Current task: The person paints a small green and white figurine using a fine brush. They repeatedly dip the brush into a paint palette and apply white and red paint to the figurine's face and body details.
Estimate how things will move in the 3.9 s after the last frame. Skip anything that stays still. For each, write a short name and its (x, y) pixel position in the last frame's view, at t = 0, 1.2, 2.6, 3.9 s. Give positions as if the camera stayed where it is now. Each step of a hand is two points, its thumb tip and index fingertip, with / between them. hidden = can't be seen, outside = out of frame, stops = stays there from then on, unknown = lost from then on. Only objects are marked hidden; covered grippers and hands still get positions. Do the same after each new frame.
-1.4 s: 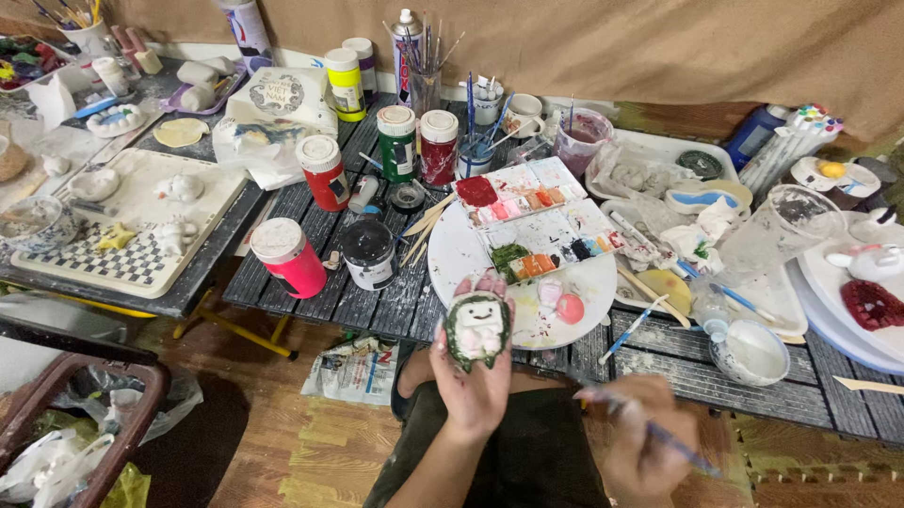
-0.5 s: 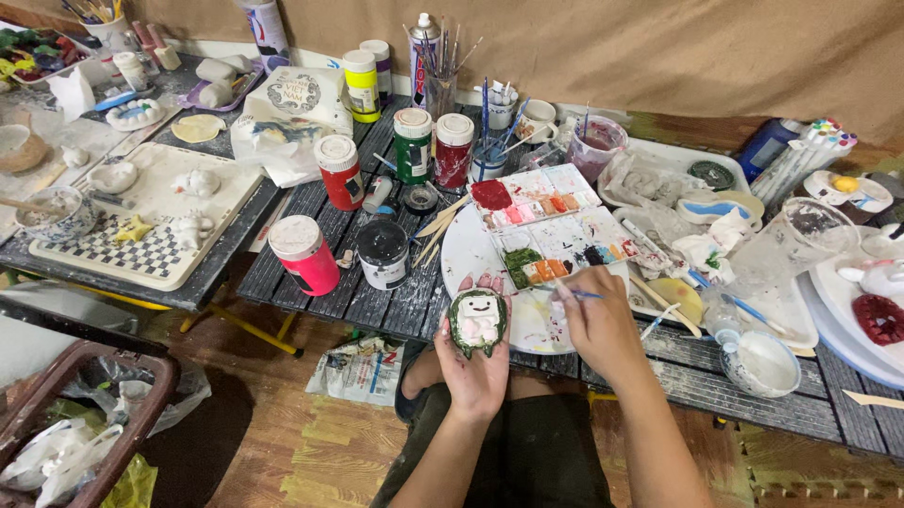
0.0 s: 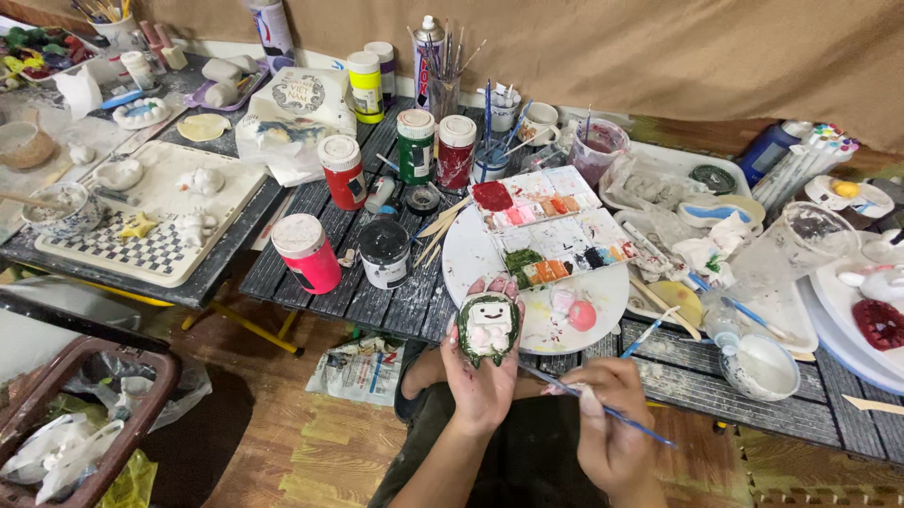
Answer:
fine blue paintbrush: (593, 404) (571, 402) (542, 389) (571, 278)
right hand: (587, 391)/(591, 389) (569, 394)/(569, 390) (534, 385)/(540, 378) (559, 281)/(559, 285)

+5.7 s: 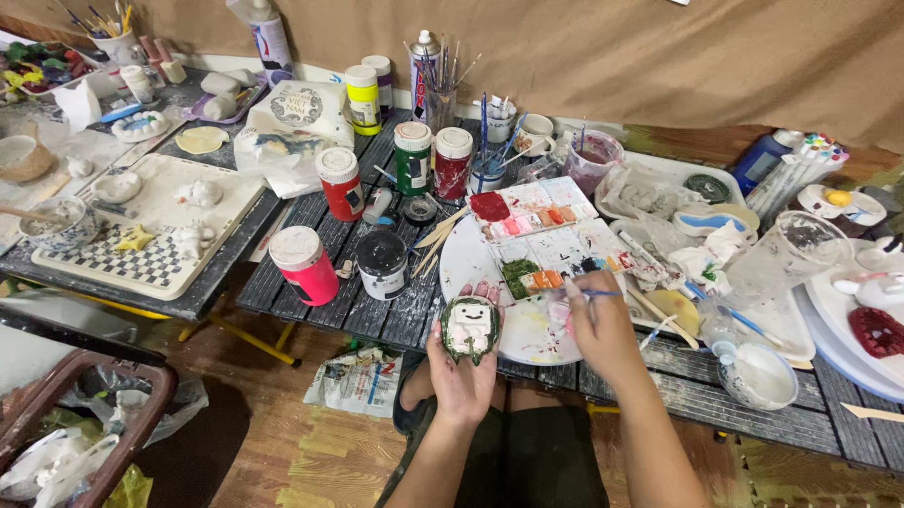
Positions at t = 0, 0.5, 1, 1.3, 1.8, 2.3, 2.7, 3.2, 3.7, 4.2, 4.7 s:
green and white figurine: (470, 329) (467, 331) (474, 333) (478, 335) (481, 337) (486, 338) (486, 333) (479, 319) (489, 320) (478, 306) (480, 296)
fine blue paintbrush: (582, 292) (600, 295) (593, 383) (584, 390) (585, 394) (635, 401) (638, 384) (673, 369) (555, 318) (521, 263) (505, 245)
left hand: (437, 319)/(468, 288) (436, 320)/(468, 287) (438, 323)/(470, 288) (440, 330)/(474, 292) (447, 333)/(476, 293) (449, 328)/(481, 293) (449, 324)/(475, 291) (478, 345)/(458, 288) (444, 314)/(472, 280) (447, 305)/(461, 271) (467, 295)/(460, 274)
right hand: (570, 289)/(572, 294) (591, 288)/(590, 292) (593, 375)/(598, 373) (580, 378)/(585, 379) (581, 385)/(582, 385) (644, 393)/(649, 396) (633, 378)/(646, 377) (668, 371)/(684, 374) (504, 369)/(528, 301) (483, 350)/(487, 281) (491, 329)/(491, 277)

